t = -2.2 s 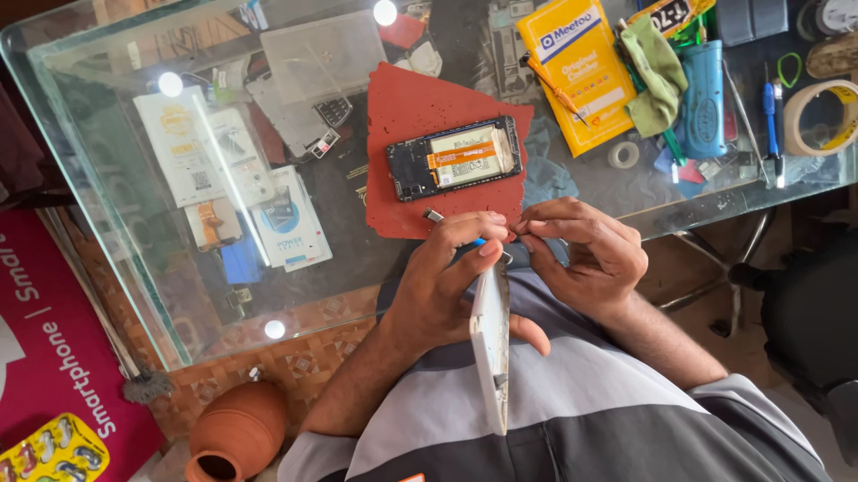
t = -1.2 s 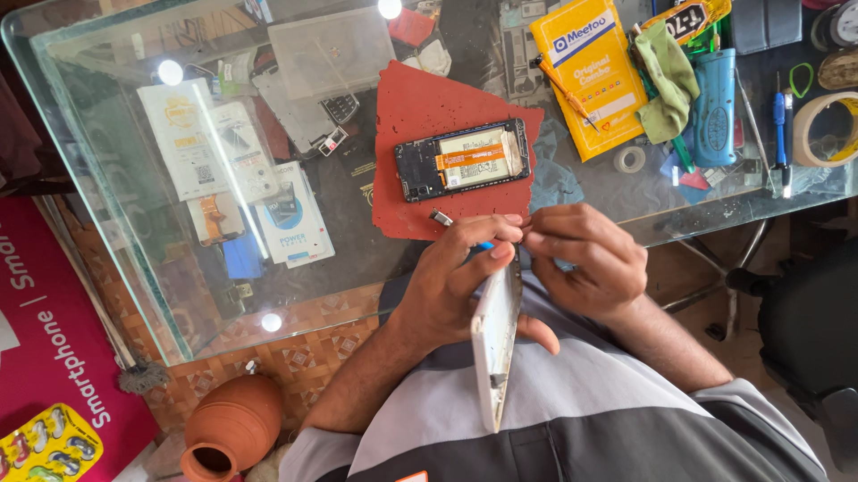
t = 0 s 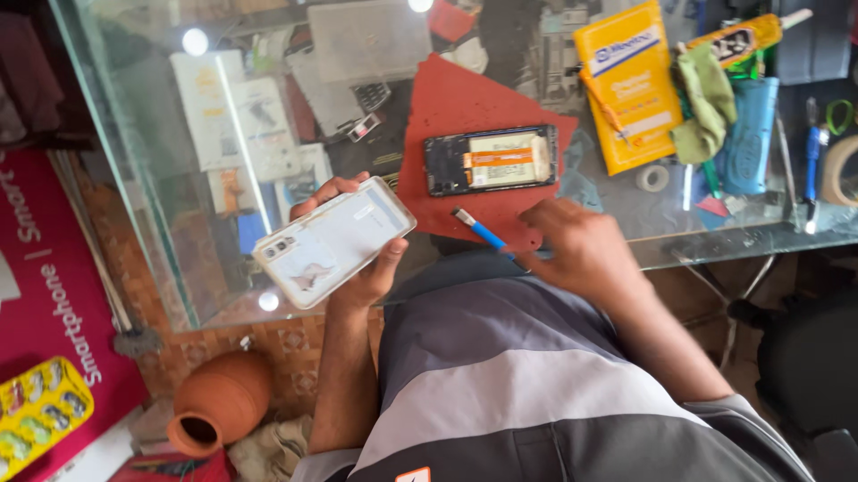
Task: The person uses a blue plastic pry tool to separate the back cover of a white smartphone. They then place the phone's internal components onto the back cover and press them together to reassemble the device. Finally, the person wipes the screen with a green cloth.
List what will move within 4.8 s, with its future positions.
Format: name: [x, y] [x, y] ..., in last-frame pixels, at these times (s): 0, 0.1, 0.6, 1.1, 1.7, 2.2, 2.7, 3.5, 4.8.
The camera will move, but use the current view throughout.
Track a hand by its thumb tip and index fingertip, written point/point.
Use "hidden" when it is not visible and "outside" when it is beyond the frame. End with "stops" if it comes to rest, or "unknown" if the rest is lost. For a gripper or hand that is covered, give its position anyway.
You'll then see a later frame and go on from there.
white phone back cover: [334, 242] [324, 253] [332, 274] [322, 282] [321, 282] [331, 276] [370, 248] [348, 239] [286, 228]
blue-handled pry tool: [488, 237] [484, 234] [395, 219] [400, 223] [427, 246] [442, 207] [407, 201] [476, 262] [569, 147]
green cloth: [702, 104] [702, 104] [702, 104] [702, 104] [702, 104] [702, 104] [702, 104] [702, 104] [440, 186]
left hand: [406, 245]/[321, 194] [410, 254]/[326, 201] [440, 261]/[360, 210] [440, 263]/[365, 217] [442, 260]/[366, 210] [443, 269]/[369, 209] [412, 240]/[384, 205] [389, 231]/[359, 205] [434, 196]/[395, 134]
right hand: [520, 251]/[527, 224] [488, 250]/[503, 227] [423, 227]/[411, 206] [434, 241]/[414, 211] [457, 246]/[434, 233] [468, 223]/[446, 192] [434, 223]/[398, 190] [503, 269]/[478, 254] [459, 201]/[436, 186]

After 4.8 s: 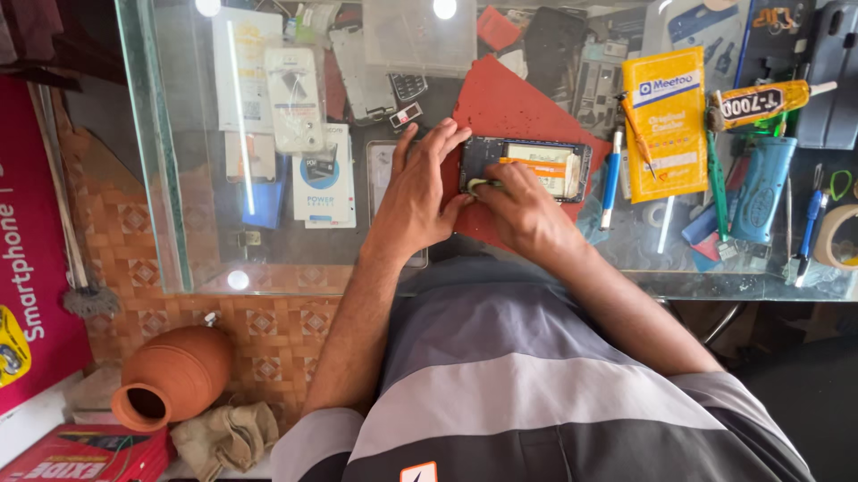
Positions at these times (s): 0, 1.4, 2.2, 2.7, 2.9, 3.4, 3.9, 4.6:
green cloth: [480, 186] [485, 193] [470, 188] [464, 180] [461, 179] [702, 135] [715, 171] [715, 171]
left hand: [469, 196]/[453, 126] [470, 197]/[441, 127] [455, 192]/[444, 130] [448, 188]/[444, 126] [447, 187]/[445, 125] [417, 174]/[363, 142] [571, 220]/[581, 150] [572, 240]/[586, 147]
right hand: [493, 206]/[476, 185] [501, 221]/[481, 194] [486, 219]/[474, 189] [470, 214]/[467, 188] [465, 214]/[463, 190] [681, 140]/[718, 128] [568, 219]/[579, 165] [570, 229]/[573, 190]

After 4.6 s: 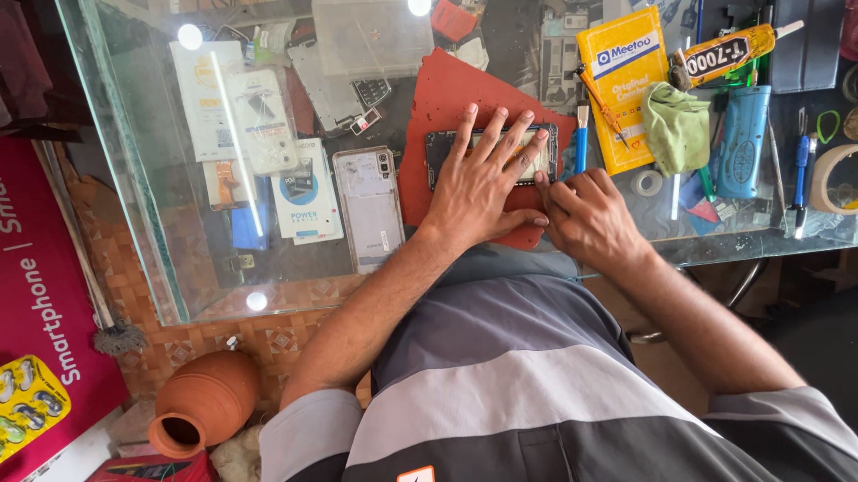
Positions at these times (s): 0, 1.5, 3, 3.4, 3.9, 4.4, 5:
white phone back cover: [370, 209] [386, 184] [395, 197] [430, 178] [429, 183] [445, 197] [461, 250]
black smartphone body with screen: [491, 157] [485, 117] [458, 197] [460, 208] [459, 211] [466, 222] [471, 253]
left hand: [546, 223]/[543, 129] [384, 209]/[375, 178] [371, 197]/[404, 163] [382, 191]/[424, 162] [392, 199]/[426, 171] [427, 227]/[433, 186] [464, 260]/[465, 243]
right hand: [543, 213]/[538, 175] [498, 131]/[506, 114] [464, 246]/[462, 157] [473, 252]/[459, 182] [472, 251]/[459, 199] [479, 250]/[475, 189] [505, 250]/[505, 230]

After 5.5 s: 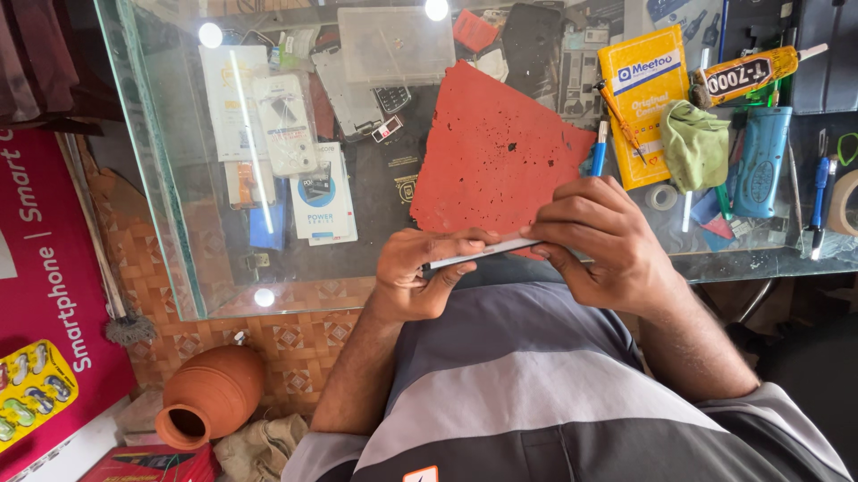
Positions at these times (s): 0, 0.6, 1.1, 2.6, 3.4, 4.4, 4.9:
white phone back cover: [493, 249] [499, 222] [504, 203] [532, 209] [543, 213] [544, 216] [511, 191]
black smartphone body with screen: [493, 253] [499, 226] [504, 207] [532, 213] [540, 218] [542, 222] [510, 199]
left hand: [480, 263]/[480, 248] [468, 239]/[467, 224] [471, 224]/[481, 200] [523, 213]/[527, 198] [531, 217]/[529, 204] [531, 216]/[534, 210] [459, 196]/[458, 175]
right hand: [535, 258]/[532, 236] [560, 242]/[555, 190] [558, 206]/[553, 186] [560, 219]/[572, 184] [552, 215]/[563, 206] [556, 217]/[557, 210] [539, 208]/[542, 187]

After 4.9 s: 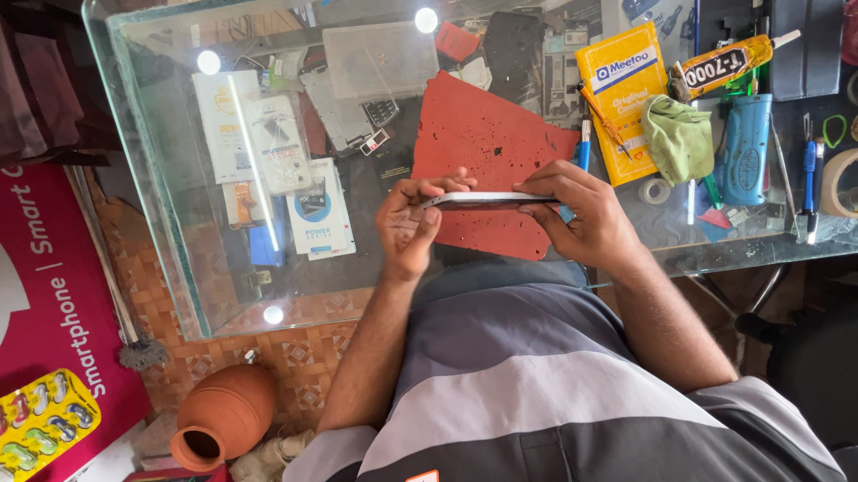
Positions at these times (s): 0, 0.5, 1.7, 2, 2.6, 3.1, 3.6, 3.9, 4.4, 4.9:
white phone back cover: [493, 197] [494, 199] [504, 195] [499, 194] [519, 193] [523, 221] [529, 244] [530, 247] stops
black smartphone body with screen: [493, 205] [494, 204] [505, 202] [499, 203] [522, 202] [491, 216] [502, 239] stops
left hand: [443, 207]/[440, 186] [481, 205]/[478, 194] [453, 201]/[455, 191] [463, 209]/[456, 176] [482, 216]/[482, 191] [479, 210]/[499, 198] [491, 231]/[519, 216] [515, 241]/[524, 223] stops
right hand: [523, 211]/[523, 190] [510, 206]/[507, 192] [559, 207]/[558, 185] [534, 202]/[532, 184] [543, 202]/[575, 171] [549, 227]/[521, 153] [536, 236]/[508, 150] [536, 236]/[507, 147] [536, 242]/[510, 156] [540, 241]/[508, 156]

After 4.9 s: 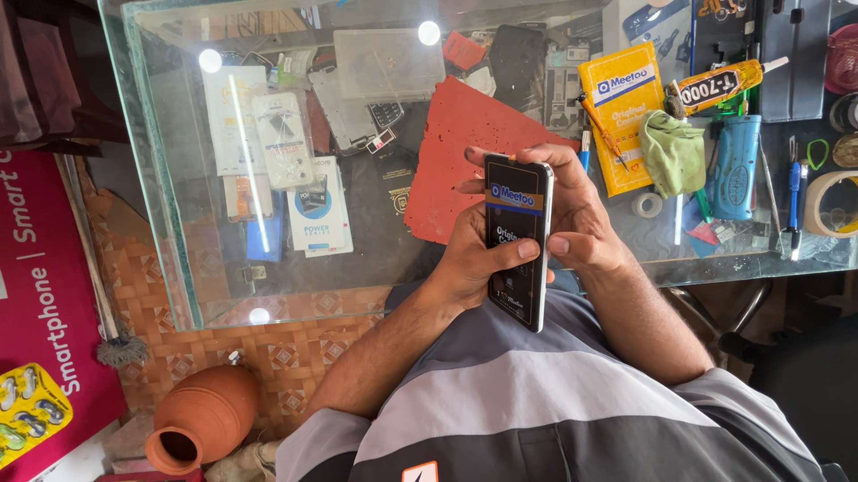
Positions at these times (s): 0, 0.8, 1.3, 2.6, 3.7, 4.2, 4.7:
white phone back cover: [546, 248] [543, 249] [547, 246] [548, 246] [451, 229] [424, 221] [485, 188]
black smartphone body with screen: [516, 241] [512, 240] [515, 241] [516, 239] [455, 236] [425, 226] [487, 193]
small SIM card tray: [381, 141] [381, 141] [381, 141] [381, 141] [381, 141] [433, 159] [499, 182]
left hand: [531, 242]/[535, 218] [526, 233]/[533, 217] [519, 227]/[535, 219] [532, 231]/[535, 214] [446, 249]/[425, 253] [416, 239]/[402, 245] [474, 201]/[461, 204]
right hand: [554, 237]/[526, 154] [546, 242]/[523, 160] [577, 227]/[525, 152] [578, 227]/[529, 154] [400, 152]/[384, 137] [380, 153]/[378, 147] [514, 187]/[503, 175]

